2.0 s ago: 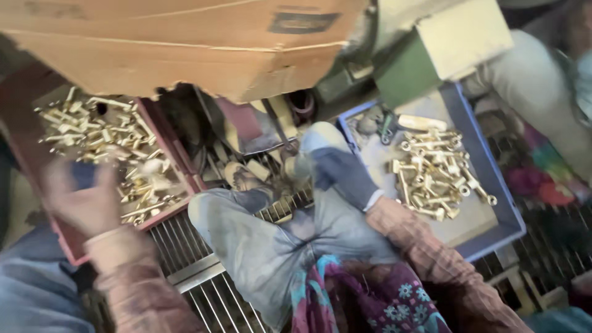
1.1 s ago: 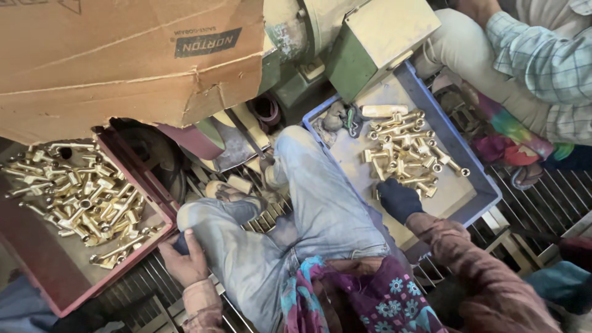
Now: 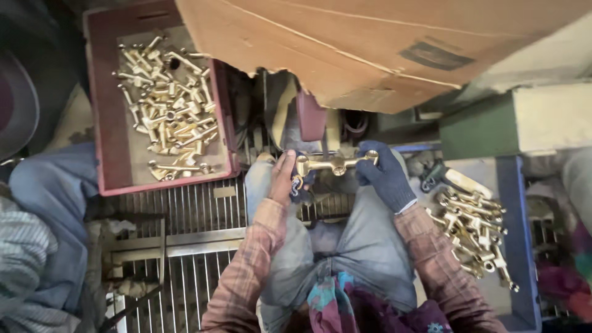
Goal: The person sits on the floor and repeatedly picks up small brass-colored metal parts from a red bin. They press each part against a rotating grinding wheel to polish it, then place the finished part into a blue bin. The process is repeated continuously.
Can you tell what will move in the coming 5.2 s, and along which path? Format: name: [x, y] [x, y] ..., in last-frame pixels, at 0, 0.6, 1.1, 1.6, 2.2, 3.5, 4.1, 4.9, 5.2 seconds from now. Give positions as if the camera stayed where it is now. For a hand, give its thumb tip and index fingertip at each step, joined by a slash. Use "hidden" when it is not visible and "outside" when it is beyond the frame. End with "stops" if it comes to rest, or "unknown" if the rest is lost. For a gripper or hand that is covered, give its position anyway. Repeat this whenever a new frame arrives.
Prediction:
brass T-shaped pipe fitting: [338, 164] [326, 147] [324, 144] [323, 142] [325, 144] [322, 142] [316, 172] [295, 146] [293, 148]
left hand: [291, 152]/[303, 156] [283, 139]/[289, 141] [284, 138]/[287, 138] [282, 136]/[285, 138] [291, 144]/[300, 148] [285, 140]/[292, 143] [278, 169]/[277, 164] [253, 132]/[260, 135] [251, 134]/[262, 139]
right hand: [362, 163]/[363, 148] [346, 145]/[350, 133] [341, 140]/[345, 130] [341, 140]/[340, 136] [342, 132]/[347, 141] [340, 138]/[341, 143] [352, 173]/[345, 161] [325, 147]/[330, 131] [325, 145]/[326, 132]

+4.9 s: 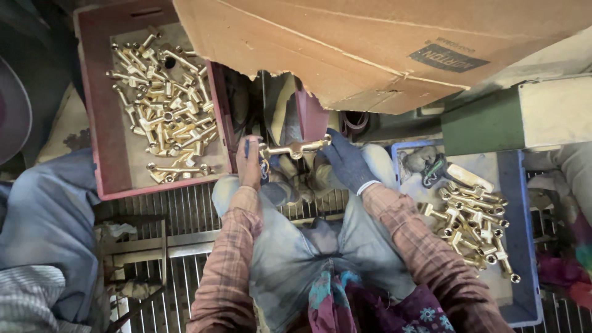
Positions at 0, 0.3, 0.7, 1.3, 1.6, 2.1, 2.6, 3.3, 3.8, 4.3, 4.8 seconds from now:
brass T-shaped pipe fitting: [296, 149] [294, 151] [295, 147] [291, 143] [290, 144] [298, 165] [294, 145] [306, 168] [329, 147] [323, 145] [319, 146]
left hand: [253, 137]/[260, 140] [250, 139]/[262, 143] [258, 142]/[262, 140] [256, 143]/[262, 147] [257, 142]/[262, 148] [261, 165]/[259, 159] [260, 137]/[266, 137] [267, 164]/[274, 165] [282, 139]/[292, 144] [282, 138]/[284, 139] [283, 141]/[287, 141]
right hand: [326, 148]/[330, 131] [326, 146]/[326, 132] [326, 140]/[321, 133] [329, 132]/[323, 140] [329, 135]/[322, 145] [339, 164]/[333, 146] [330, 140]/[323, 134] [331, 159]/[330, 156] [350, 147]/[352, 131] [342, 138]/[343, 132] [338, 135]/[341, 145]

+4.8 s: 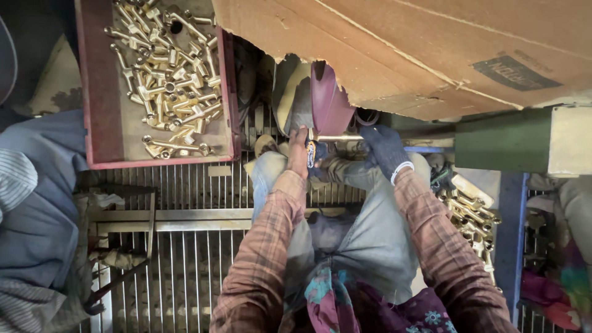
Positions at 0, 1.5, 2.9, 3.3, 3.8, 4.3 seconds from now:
brass T-shaped pipe fitting: [339, 138] [341, 135] [316, 136] [313, 135] [311, 135] [307, 136]
left hand: [302, 125]/[305, 126] [301, 121]/[308, 125] [275, 121]/[279, 124] [274, 122]/[277, 123] [275, 126]/[275, 126] [272, 125]/[275, 132]
right hand: [365, 129]/[365, 140] [365, 131]/[366, 137] [348, 139]/[350, 125] [348, 138]/[348, 124] [349, 133]/[343, 128] [348, 135]/[341, 137]

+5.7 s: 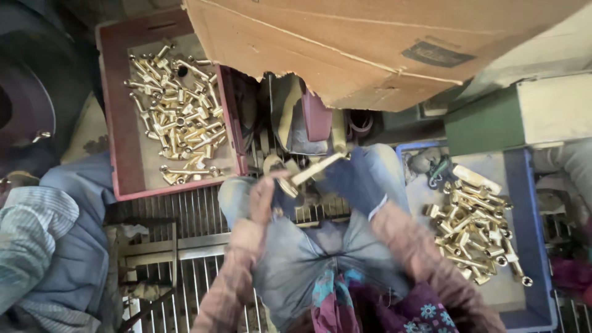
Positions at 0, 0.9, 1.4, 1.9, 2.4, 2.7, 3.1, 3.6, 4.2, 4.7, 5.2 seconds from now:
brass T-shaped pipe fitting: [313, 170] [343, 171] [334, 145] [328, 140] [331, 148] [339, 151] [326, 141] [331, 146] [330, 143] [319, 165] [303, 147]
left hand: [268, 177]/[282, 174] [297, 154]/[308, 157] [293, 138]/[296, 135] [294, 136]/[295, 137] [297, 147]/[309, 152] [292, 151]/[297, 149] [289, 136]/[295, 139] [293, 142]/[304, 152] [291, 137]/[300, 141] [285, 165]/[282, 159] [265, 138]/[272, 139]
right hand: [348, 154]/[334, 162] [365, 174]/[364, 160] [351, 139]/[354, 129] [344, 128]/[349, 135] [357, 145]/[350, 144] [362, 154]/[364, 138] [345, 136]/[347, 134] [351, 129]/[350, 145] [349, 138]/[351, 137] [356, 163]/[348, 152] [334, 144]/[332, 134]

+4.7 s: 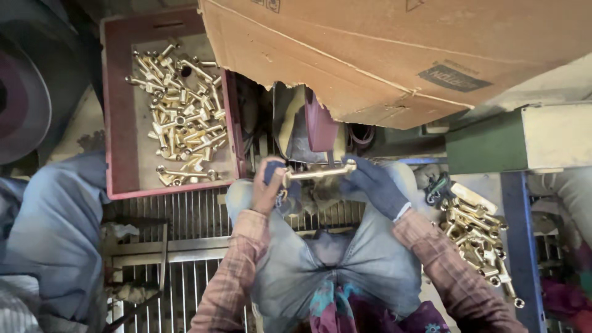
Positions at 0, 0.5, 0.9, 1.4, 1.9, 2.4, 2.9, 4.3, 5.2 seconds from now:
brass T-shaped pipe fitting: [319, 173] [304, 153] [302, 152] [300, 154] [303, 154] [303, 155] [331, 158] [340, 155] [326, 163]
left hand: [284, 171]/[281, 164] [265, 141]/[271, 143] [268, 136]/[273, 145] [265, 138]/[271, 149] [271, 146]/[272, 145] [273, 149]/[275, 152] [283, 142]/[296, 145] [292, 145]/[296, 148] [290, 160]/[285, 154]
right hand: [357, 174]/[349, 162] [336, 152]/[333, 142] [333, 146]/[327, 144] [333, 147]/[328, 148] [337, 152]/[333, 144] [337, 143]/[334, 158] [355, 153]/[355, 146] [362, 154]/[365, 140] [362, 164]/[356, 153]

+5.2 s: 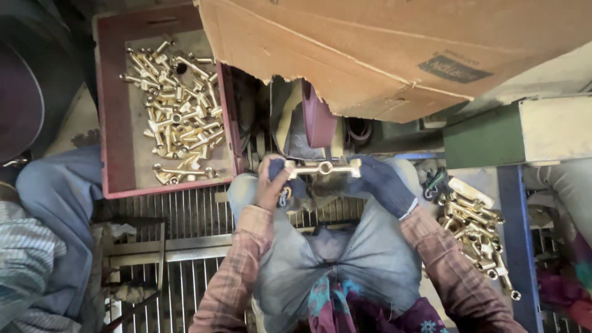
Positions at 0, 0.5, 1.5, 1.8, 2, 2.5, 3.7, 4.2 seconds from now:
brass T-shaped pipe fitting: [324, 168] [305, 157] [301, 162] [303, 161] [301, 155] [241, 131] hidden hidden
left hand: [289, 166]/[283, 160] [268, 149]/[270, 149] [269, 150]/[273, 154] [274, 155]/[271, 149] [274, 149]/[272, 153] [242, 120]/[224, 108] unknown
right hand: [360, 169]/[354, 157] [339, 156]/[333, 145] [337, 158]/[331, 157] [340, 161]/[334, 148] [336, 150]/[331, 152] [355, 178]/[346, 183] [517, 310]/[507, 314] [542, 311]/[551, 314]

